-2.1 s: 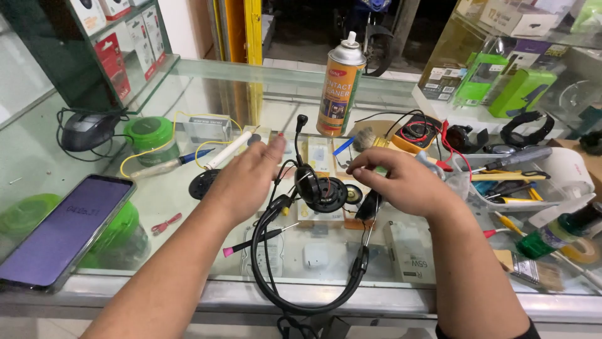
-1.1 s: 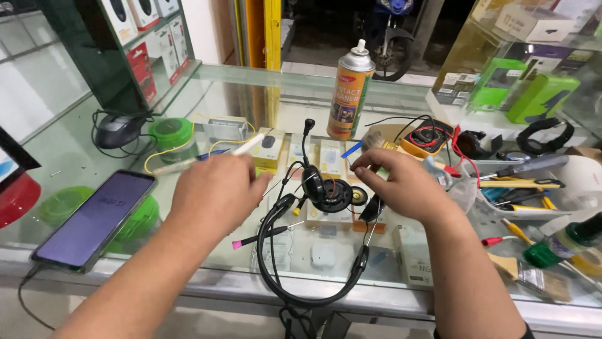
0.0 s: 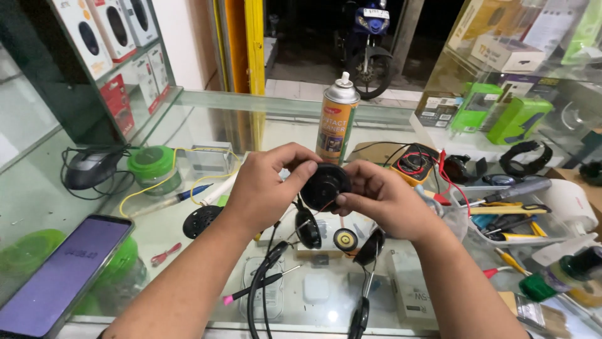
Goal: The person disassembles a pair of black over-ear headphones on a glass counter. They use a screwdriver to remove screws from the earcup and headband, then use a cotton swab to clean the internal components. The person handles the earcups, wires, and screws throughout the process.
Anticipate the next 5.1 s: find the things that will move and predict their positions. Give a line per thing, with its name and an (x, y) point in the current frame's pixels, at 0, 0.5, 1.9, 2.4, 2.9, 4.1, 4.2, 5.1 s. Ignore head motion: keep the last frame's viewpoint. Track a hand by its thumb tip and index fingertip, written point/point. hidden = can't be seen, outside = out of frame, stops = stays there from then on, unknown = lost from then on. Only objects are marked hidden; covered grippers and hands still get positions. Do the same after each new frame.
black headset with microphone: (315, 268) (318, 267) (327, 264) (325, 269) (324, 270) (331, 276) (329, 277) (326, 280)
round black earcup speaker plate: (325, 186) (327, 195) (332, 189) (334, 193) (333, 183) (338, 182) (336, 183) (326, 195)
black foam ear pad: hidden hidden hidden (336, 181) (332, 173) (323, 172) (322, 172) (323, 179)
left hand: (313, 164)/(320, 162) (314, 176)/(318, 175) (307, 180)/(313, 185) (320, 180)/(318, 183) (311, 174)/(314, 178) (317, 185)/(313, 183) (317, 187)/(313, 183) (319, 177)/(324, 170)
right hand: (338, 202)/(331, 183) (339, 200)/(327, 179) (343, 195)/(334, 173) (348, 196)/(336, 181) (338, 198)/(336, 175) (337, 200)/(338, 147) (337, 200)/(334, 155) (338, 186)/(335, 201)

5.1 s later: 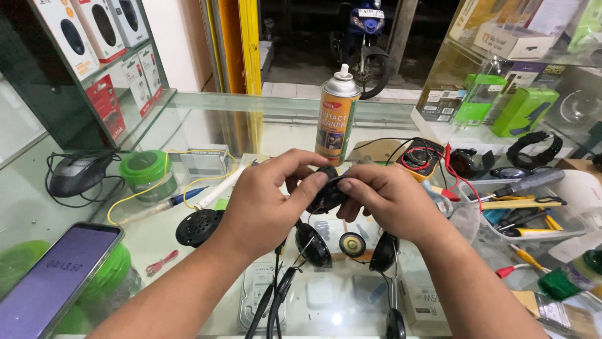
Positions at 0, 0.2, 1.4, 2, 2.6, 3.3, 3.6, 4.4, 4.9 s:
round black earcup speaker plate: (328, 193) (328, 193) (333, 211) (335, 197) (333, 200) (333, 195) (339, 198) (336, 189) (341, 192)
black foam ear pad: (325, 176) (321, 179) (234, 216) hidden hidden (246, 214) stops
left hand: (320, 174)/(326, 165) (314, 175)/(327, 164) (242, 180)/(245, 181) (323, 190)/(329, 189) (314, 183)/(324, 177) (221, 122)/(241, 123) (325, 190)/(332, 177) (332, 202)/(326, 179) (332, 206)/(327, 185)
right hand: (341, 183)/(338, 200) (343, 179)/(337, 200) (350, 193)/(332, 196) (348, 192)/(336, 192) (354, 184)/(349, 200) (349, 179)/(352, 195) (349, 178)/(359, 192) (359, 191)/(348, 178) (344, 225)/(331, 165)

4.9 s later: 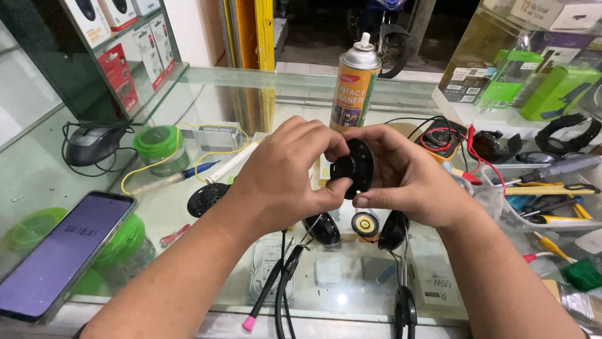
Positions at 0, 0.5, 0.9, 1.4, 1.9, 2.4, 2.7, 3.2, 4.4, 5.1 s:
black headset with microphone: (343, 266) (343, 266) (343, 266) (343, 266) (343, 266) (343, 266) (343, 266) (343, 266) (361, 284) (361, 273)
round black earcup speaker plate: (354, 169) (350, 173) (345, 175) (347, 179) (349, 180) (345, 183) (343, 184) (337, 190) (352, 160) (325, 169)
screwdriver with clear and red handle: (237, 238) (237, 238) (237, 238) (242, 222) (310, 216) (307, 221) (310, 221) (313, 217) (285, 219) (289, 218)
left hand: (343, 183)/(340, 160) (280, 116)/(287, 114) (252, 262)/(257, 245) (238, 235)/(238, 223) (280, 238)/(299, 220) (280, 240)/(299, 222) (282, 242)/(299, 222) (287, 235)/(303, 216) (274, 235)/(280, 206) (306, 253)/(283, 229)
right hand: (355, 203)/(344, 140) (362, 191)/(337, 147) (358, 193)/(331, 144) (360, 193)/(332, 153) (363, 194)/(335, 155) (361, 196)/(332, 154) (358, 198)/(329, 152) (354, 204)/(324, 170) (356, 181)/(346, 137) (349, 162)/(350, 179)

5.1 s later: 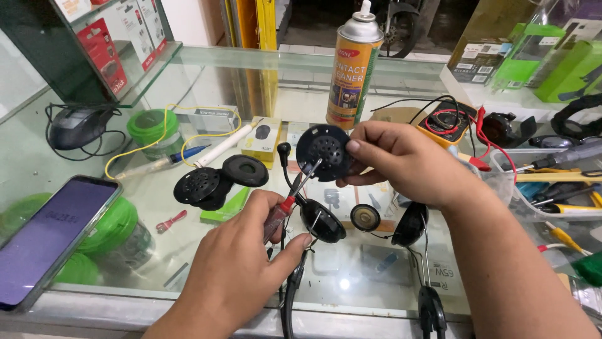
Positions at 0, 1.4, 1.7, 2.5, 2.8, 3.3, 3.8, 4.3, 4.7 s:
round black earcup speaker plate: (325, 153) (350, 165) (355, 144) (339, 152) (340, 152) (339, 155) (346, 154) (343, 159) (353, 160)
screwdriver with clear and red handle: (285, 205) (329, 142) (341, 167) (231, 223) hidden hidden hidden hidden hidden
black screwdriver with yellow cap: (292, 198) (292, 198) (292, 198) (292, 198) (292, 198) (278, 158) (320, 114) (321, 121) (344, 146)
left hand: (303, 242)/(279, 217) (357, 146)/(335, 140) (366, 172)/(346, 161) (218, 258)/(230, 246) (263, 223)/(270, 207) (271, 175)/(262, 171) (348, 117)/(329, 127) (345, 119)/(329, 128) (363, 148)/(334, 149)
right hand: (350, 144)/(351, 163) (352, 146)/(359, 168) (363, 148)/(365, 162) (360, 147)/(368, 163) (361, 147)/(368, 163) (368, 152)/(360, 160) (365, 145)/(368, 160) stops

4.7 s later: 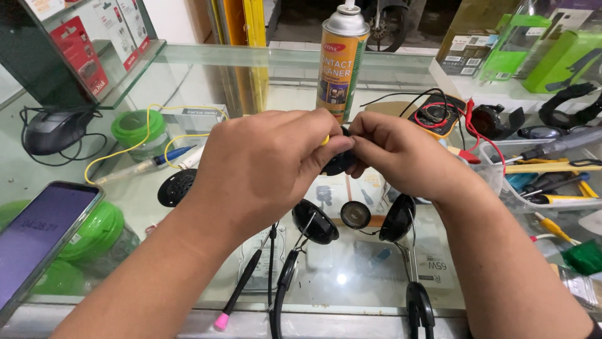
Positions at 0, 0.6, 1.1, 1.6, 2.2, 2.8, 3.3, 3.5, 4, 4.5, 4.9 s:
round black earcup speaker plate: (339, 155) (339, 146) (339, 152) (337, 160) (336, 149) (358, 145) (349, 164) (355, 168) (352, 168) (353, 167) (353, 172)
black screwdriver with yellow cap: (325, 140) (312, 133) (321, 149) (320, 154) (285, 117) (298, 97) (292, 120) (307, 145) (311, 160) stops
left hand: (344, 142)/(316, 145) (334, 133)/(327, 140) (342, 153)/(332, 155) (339, 157)/(333, 158) (318, 115)/(317, 123) (289, 114)/(299, 103) (303, 123)/(311, 125) (313, 147)/(312, 148) (316, 156)/(316, 158) (316, 159)/(302, 165) (315, 156)/(297, 171)
right hand: (347, 140)/(353, 155) (348, 137)/(352, 148) (334, 154)/(327, 145) (337, 151)/(326, 152) (345, 141)/(331, 136) (356, 166)/(352, 132) (353, 124)/(312, 148) (358, 129)/(324, 152) (356, 127)/(319, 149) (356, 129)/(317, 152) (352, 130)/(321, 160)

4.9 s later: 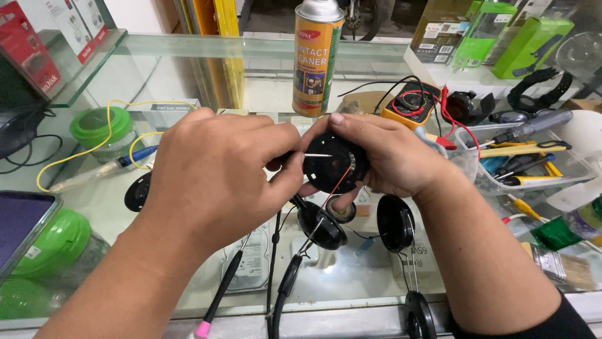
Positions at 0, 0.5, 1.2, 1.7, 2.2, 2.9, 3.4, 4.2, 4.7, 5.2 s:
round black earcup speaker plate: (335, 164) (340, 152) (341, 151) (352, 146) (349, 152) (354, 133) (336, 138) (322, 136) (323, 135) (319, 139)
black screwdriver with yellow cap: (292, 156) (335, 173) (312, 170) (327, 170) (322, 170) (308, 132) (296, 140) (276, 126) stops
left hand: (295, 149)/(276, 166) (317, 179)/(305, 186) (323, 159)/(308, 180) (354, 164)/(342, 158) (331, 162)/(332, 170) (313, 135)/(299, 140) (310, 145)/(311, 126) (293, 130)/(296, 137) (295, 132)/(299, 125) (299, 134)/(306, 121)
right hand: (331, 119)/(301, 153) (336, 112)/(310, 136) (335, 112)/(315, 132) (345, 108)/(330, 130) (352, 124)/(333, 140) (358, 114)/(323, 107) (353, 115)/(342, 127) (352, 133)/(327, 124) (351, 126)/(325, 116) (345, 128)/(319, 117)

